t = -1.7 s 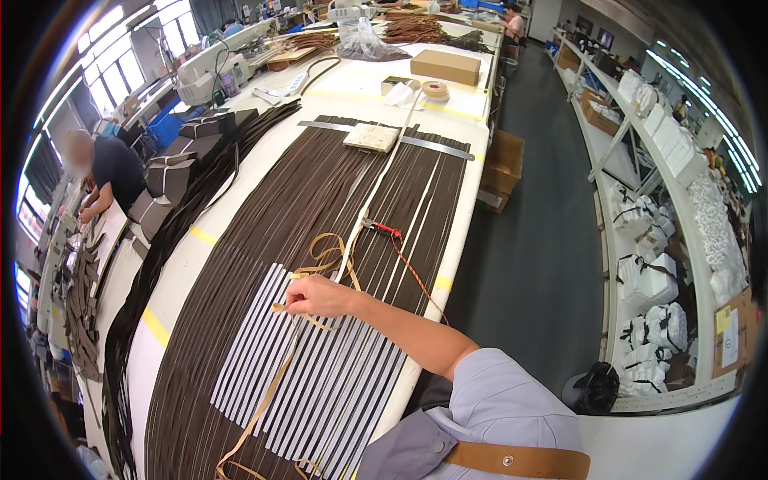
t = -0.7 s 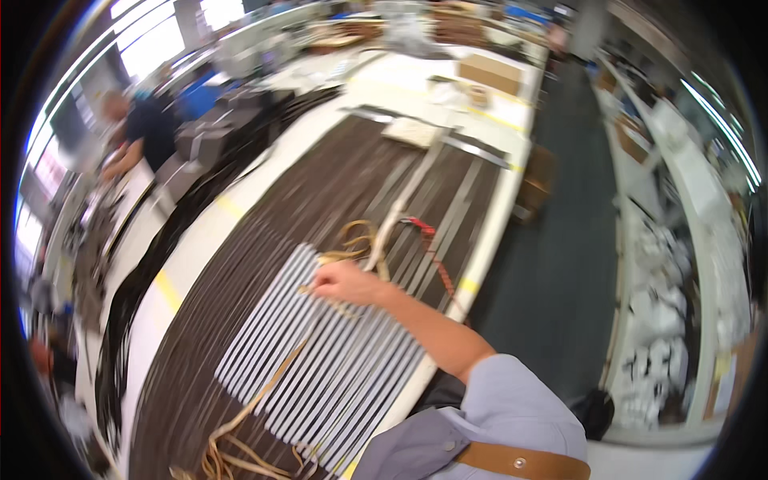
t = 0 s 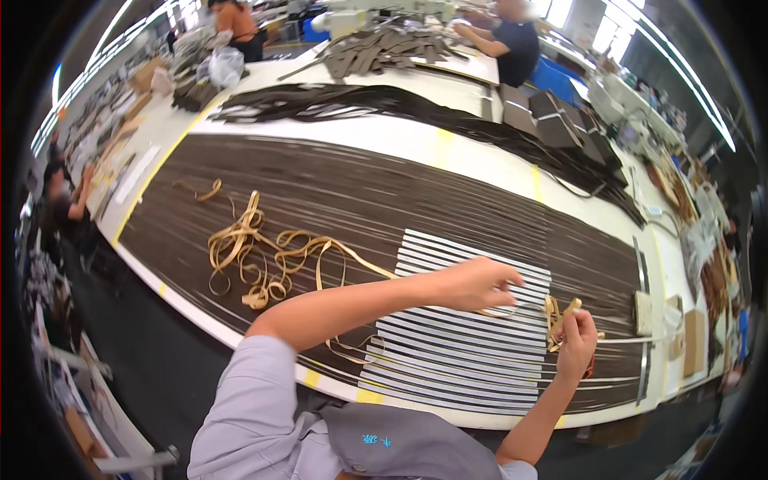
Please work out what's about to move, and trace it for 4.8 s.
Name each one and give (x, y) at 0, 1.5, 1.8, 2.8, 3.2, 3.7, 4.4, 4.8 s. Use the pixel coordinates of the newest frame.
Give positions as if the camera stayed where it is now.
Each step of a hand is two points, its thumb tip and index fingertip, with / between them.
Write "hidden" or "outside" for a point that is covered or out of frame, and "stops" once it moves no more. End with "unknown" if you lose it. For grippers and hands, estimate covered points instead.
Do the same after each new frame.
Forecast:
white adhesive tape strip with tan backing: (564, 314) (582, 350) (589, 359) (623, 383) (580, 386) (576, 384) (600, 422) (614, 451)
left hand: (511, 301)/(518, 282) (552, 353)/(551, 352) (562, 362)/(566, 358) (546, 358)/(549, 355) (586, 378)/(587, 382) (583, 373)/(577, 376) (546, 402)/(539, 401) (549, 378)/(553, 378)
right hand: (566, 315)/(564, 317) (606, 350)/(600, 348) (616, 359)/(610, 359) (637, 405)/(628, 404) (590, 389)/(582, 389) (579, 390)/(586, 386) (651, 452)/(655, 446) (628, 445)/(639, 431)

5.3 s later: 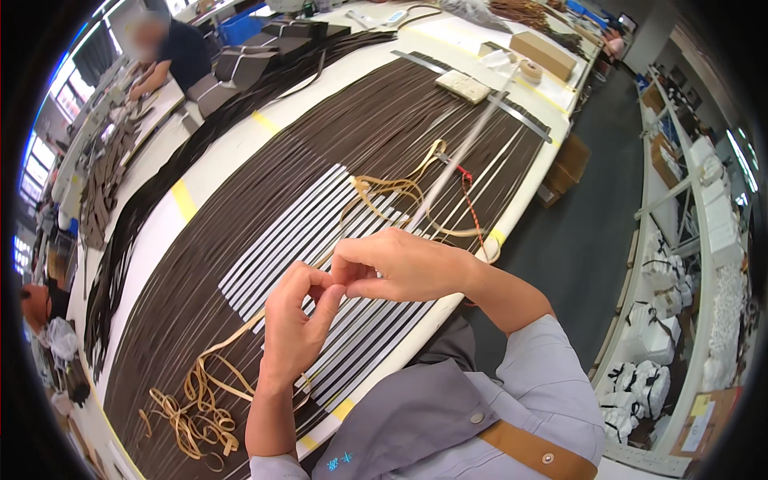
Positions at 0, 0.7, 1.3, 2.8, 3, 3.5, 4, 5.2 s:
white adhesive tape strip with tan backing: (414, 222) (283, 277) (294, 251) (232, 267) (232, 268) (233, 267) (246, 251) (249, 254)
left hand: (339, 288)/(331, 288) (215, 317)/(209, 310) (226, 266)/(227, 264) (220, 277)/(221, 277) (219, 276)/(220, 278) (227, 275)/(219, 278) stops
right hand: (350, 294)/(349, 281) (274, 278)/(284, 277) (228, 353)/(235, 353) (234, 262)/(244, 258) (234, 263)/(244, 260) (234, 264)/(245, 260) (266, 228)/(275, 221) (271, 229)/(280, 219)

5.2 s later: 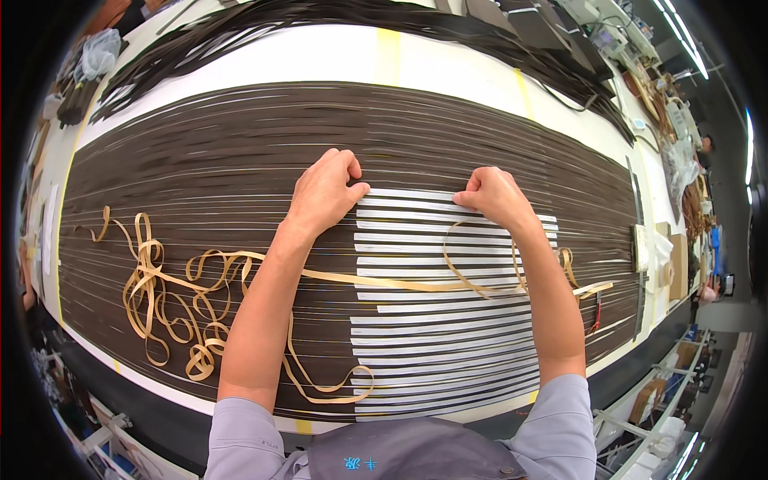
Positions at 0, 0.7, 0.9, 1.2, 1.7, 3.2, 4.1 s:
white adhesive tape strip with tan backing: (414, 194) (425, 194) (425, 194) (427, 192) (423, 193) (406, 168) (423, 174)
left hand: (362, 187)/(349, 180) (360, 187)/(348, 178) (361, 189)/(349, 178) (362, 185)/(349, 175) (361, 186)/(353, 176) (349, 193)/(352, 167) (381, 176)/(384, 165)
right hand: (458, 198)/(476, 201) (476, 194)/(495, 197) (477, 197)/(495, 199) (478, 198)/(493, 197) (475, 198)/(492, 191) (446, 167)/(445, 159) (446, 168)/(447, 159)

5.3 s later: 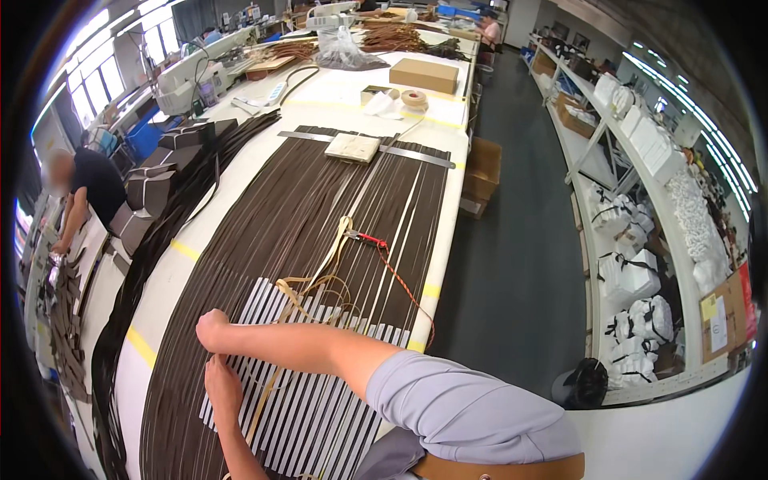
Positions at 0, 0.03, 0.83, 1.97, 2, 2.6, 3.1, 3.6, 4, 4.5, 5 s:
white adhesive tape strip with tan backing: (222, 354) (223, 353) (237, 320) (249, 307) (249, 307) (266, 272) (269, 266) (279, 252) (276, 237) (287, 229) (279, 235)
red thread snips with cord: (370, 240) (370, 240) (370, 240) (370, 240) (370, 240) (370, 240) (370, 240) (370, 240) (370, 240) (379, 233) (324, 231)
left hand: (226, 365)/(224, 348) (225, 366)/(223, 349) (241, 362)/(238, 354) (252, 358)/(245, 342) (252, 356)/(246, 341) (260, 325)/(257, 313) (260, 326)/(256, 312) (272, 303)/(270, 289) (273, 289)/(270, 276) (259, 293)/(262, 272) (257, 304)/(256, 285)
right hand: (219, 341)/(217, 336) (218, 342)/(216, 337) (246, 287)/(255, 278) (266, 276)/(272, 265) (265, 276)/(272, 265) (279, 247)/(286, 235) (289, 230)/(297, 219) (297, 222)/(304, 212) (328, 183)/(335, 177) (371, 235)/(378, 230) (328, 233)/(334, 232)

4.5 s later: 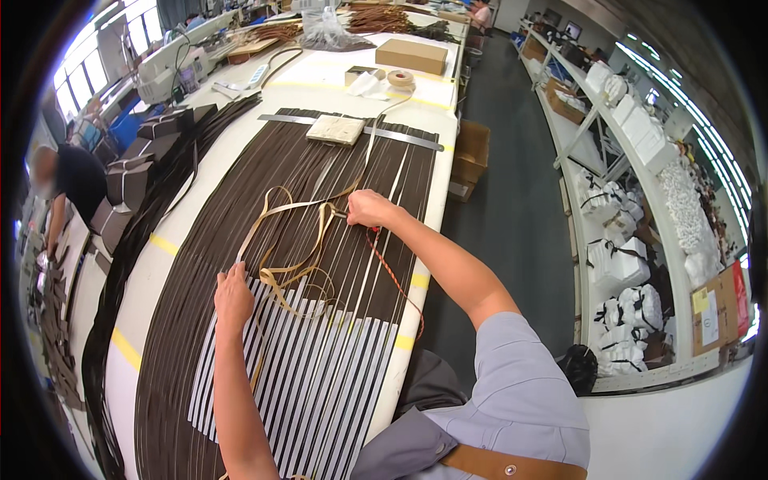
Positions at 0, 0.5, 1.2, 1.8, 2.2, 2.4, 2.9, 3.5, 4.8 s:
white adhesive tape strip with tan backing: (264, 218) (255, 226) (249, 237) (247, 241) (245, 240) (246, 240) (245, 240) (248, 229) (228, 261)
red thread snips with cord: (360, 221) (310, 216) (255, 259) (255, 261) (254, 263) (254, 264) (253, 261) (252, 259) (337, 210)
left hand: (237, 288)/(240, 265) (236, 300)/(234, 280) (243, 305)/(238, 284) (243, 303)/(240, 287) (244, 303)/(241, 289) (245, 303)/(241, 289) (244, 302)/(241, 289) (248, 297)/(242, 286) (216, 395)/(209, 382)
right hand: (352, 222)/(359, 217) (305, 223)/(313, 221) (254, 265)/(266, 255) stops

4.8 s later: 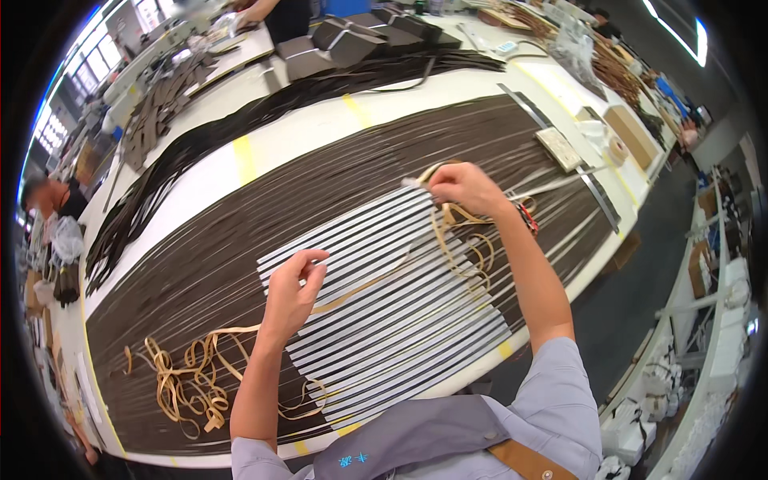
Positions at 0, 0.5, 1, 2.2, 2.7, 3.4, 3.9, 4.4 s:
white adhesive tape strip with tan backing: (426, 175) (390, 261) (376, 282) (325, 319) (298, 296) (266, 246) (264, 253) (264, 254)
left hand: (320, 268)/(322, 252) (386, 266)/(395, 256) (380, 281)/(382, 280) (326, 328)/(323, 330) (290, 299)/(288, 298) (254, 251)/(252, 249) (255, 252)/(253, 251) (260, 253)/(255, 252)
right hand: (432, 191)/(432, 193) (406, 256)/(402, 253) (386, 284)/(379, 276) (342, 310)/(337, 304) (314, 287)/(323, 284) (272, 241)/(284, 241) (269, 248)/(282, 247) (269, 248)/(283, 247)

